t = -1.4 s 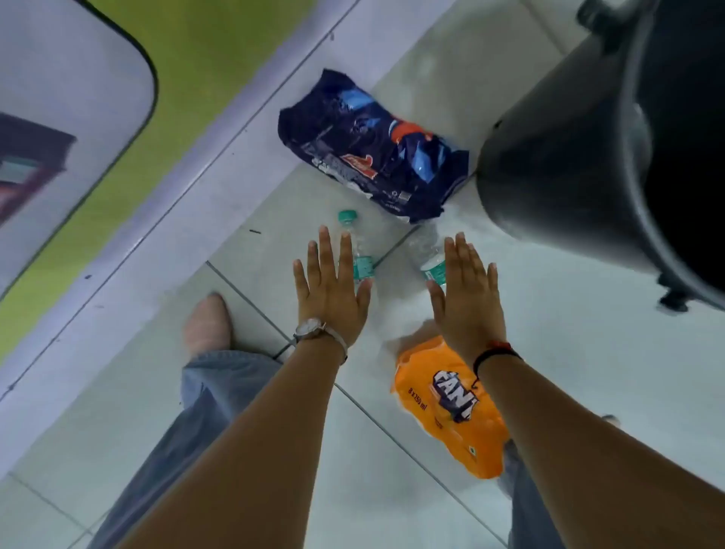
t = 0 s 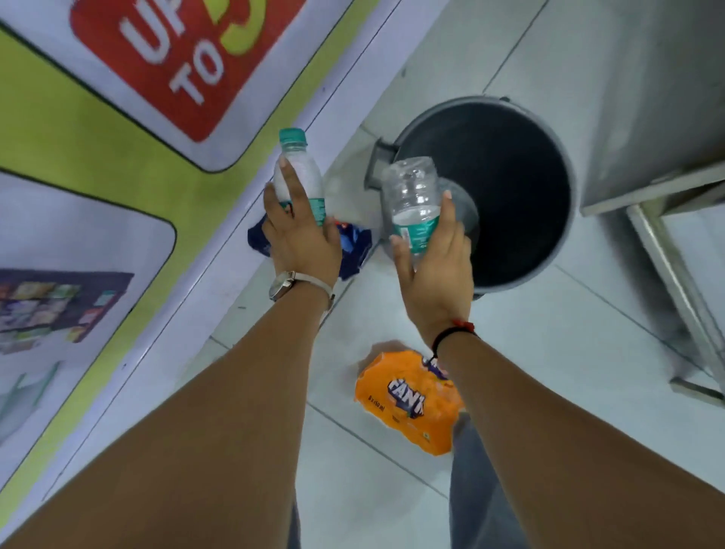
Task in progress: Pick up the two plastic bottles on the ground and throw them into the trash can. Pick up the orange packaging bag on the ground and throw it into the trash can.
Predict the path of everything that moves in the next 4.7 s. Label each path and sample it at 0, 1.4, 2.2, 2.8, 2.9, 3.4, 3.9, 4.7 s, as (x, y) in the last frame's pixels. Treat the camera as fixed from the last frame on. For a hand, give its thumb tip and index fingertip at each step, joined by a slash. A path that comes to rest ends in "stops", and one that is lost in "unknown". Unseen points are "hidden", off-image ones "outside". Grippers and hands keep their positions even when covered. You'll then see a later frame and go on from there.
orange Fanta packaging bag: (410, 400) (410, 400) (397, 400) (309, 235) (311, 225) (314, 238) (290, 231) (476, 141)
dark blue packaging bag: (328, 243) (328, 243) (328, 243) (328, 243) (328, 243) (328, 243) (297, 273) (454, 211)
left hand: (325, 214)/(280, 163) (383, 358)/(377, 316) (371, 398)/(390, 383) (273, 252)/(295, 229) (275, 247)/(299, 220) (287, 267)/(306, 235) (256, 264)/(281, 234) (409, 174)/(467, 131)
right hand: (399, 233)/(449, 194) (406, 426)/(418, 389) (391, 434)/(396, 401) (330, 280)/(324, 250) (330, 267)/(325, 240) (336, 280)/(334, 250) (323, 259)/(316, 237) (510, 215)/(498, 167)

